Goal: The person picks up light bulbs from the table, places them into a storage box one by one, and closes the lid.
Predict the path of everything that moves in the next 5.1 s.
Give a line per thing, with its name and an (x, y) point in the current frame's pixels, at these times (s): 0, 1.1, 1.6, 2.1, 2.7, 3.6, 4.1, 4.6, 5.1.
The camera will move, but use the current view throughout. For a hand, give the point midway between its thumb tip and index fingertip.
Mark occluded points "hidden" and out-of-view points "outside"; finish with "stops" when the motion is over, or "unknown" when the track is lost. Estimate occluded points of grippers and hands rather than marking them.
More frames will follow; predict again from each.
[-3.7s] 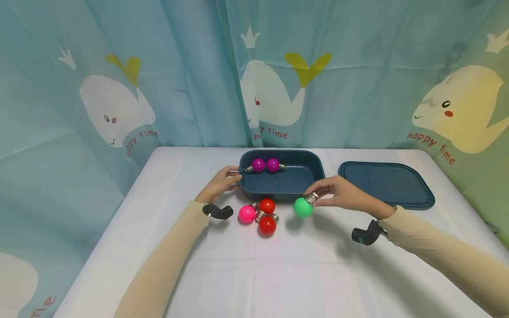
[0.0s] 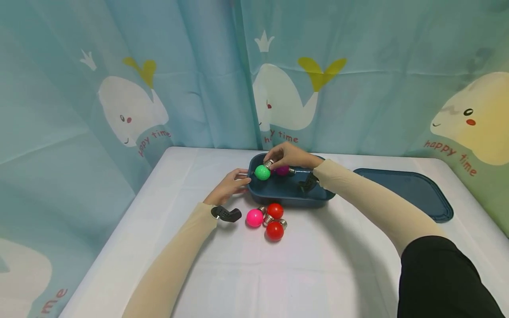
green light bulb: (263, 172) (263, 187) stops
right hand: (267, 166) (265, 180) (265, 182) (264, 185) (264, 186) (266, 181) (269, 174) (277, 172) (286, 186)

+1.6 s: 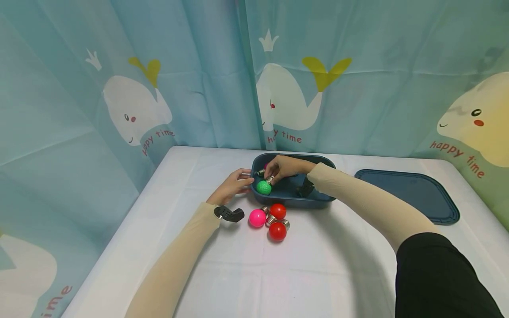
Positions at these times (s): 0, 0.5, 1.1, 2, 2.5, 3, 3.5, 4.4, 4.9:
right hand: (268, 182) (268, 185) (267, 186) (269, 181) (272, 174) (280, 172) (290, 187) (288, 221) (286, 224)

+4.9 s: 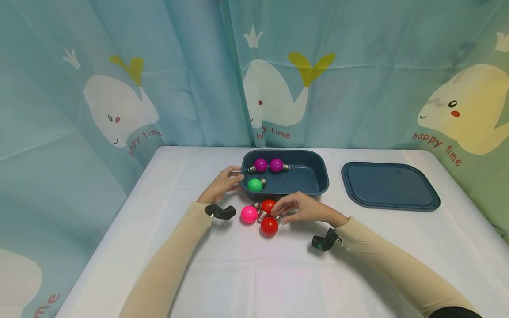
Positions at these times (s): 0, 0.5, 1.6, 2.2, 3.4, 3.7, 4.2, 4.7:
red light bulb: (270, 225) (271, 226) (277, 233) (276, 230) (289, 215) (292, 203) (289, 174) (279, 161)
right hand: (277, 219) (276, 222) (280, 230) (280, 226) (293, 211) (297, 198) (294, 169) (285, 154)

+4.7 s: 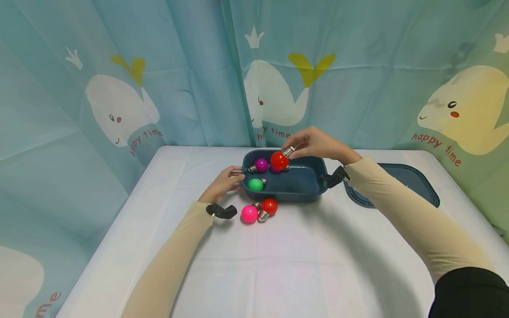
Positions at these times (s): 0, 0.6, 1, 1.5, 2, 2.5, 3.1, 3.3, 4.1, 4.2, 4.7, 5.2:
red light bulb: (280, 161) (278, 158) (279, 161) (284, 167) (284, 175) (278, 182) (274, 184) (276, 183) (274, 178) (275, 178) (274, 178) (271, 175)
right hand: (285, 154) (283, 153) (285, 156) (289, 161) (287, 169) (282, 175) (278, 178) (279, 178) stops

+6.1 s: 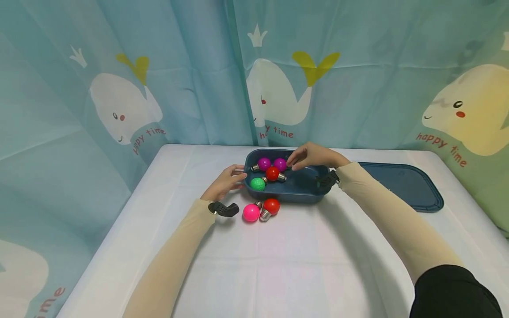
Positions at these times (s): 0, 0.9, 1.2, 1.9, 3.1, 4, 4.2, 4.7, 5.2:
right hand: (290, 167) (295, 172) (295, 179) (286, 200) (273, 209) (270, 212) (268, 212) (269, 214) (272, 216)

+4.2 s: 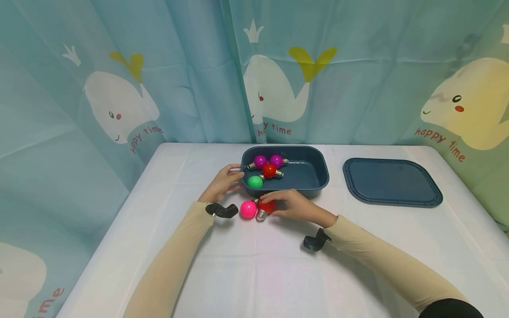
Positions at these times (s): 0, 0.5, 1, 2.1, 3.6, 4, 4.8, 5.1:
red light bulb: (267, 207) (270, 209) (273, 212) (275, 215) (302, 193) (310, 180) (311, 151) (305, 147)
right hand: (266, 210) (267, 212) (271, 214) (271, 217) (301, 197) (308, 184) (309, 154) (303, 148)

